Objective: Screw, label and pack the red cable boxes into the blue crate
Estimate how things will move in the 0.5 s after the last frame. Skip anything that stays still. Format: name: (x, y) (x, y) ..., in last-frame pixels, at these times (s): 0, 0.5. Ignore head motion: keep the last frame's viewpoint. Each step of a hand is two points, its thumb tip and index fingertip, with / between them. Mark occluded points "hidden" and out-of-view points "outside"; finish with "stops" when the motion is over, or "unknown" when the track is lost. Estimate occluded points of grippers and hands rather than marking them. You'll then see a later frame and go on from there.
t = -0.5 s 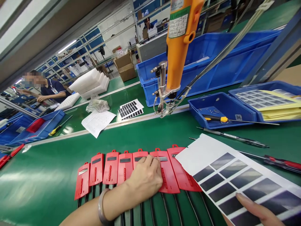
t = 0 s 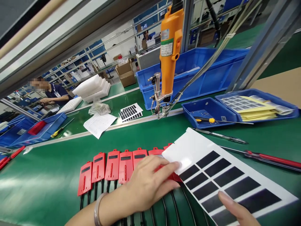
left hand: (176, 183)/(177, 164) (152, 189)/(159, 181)

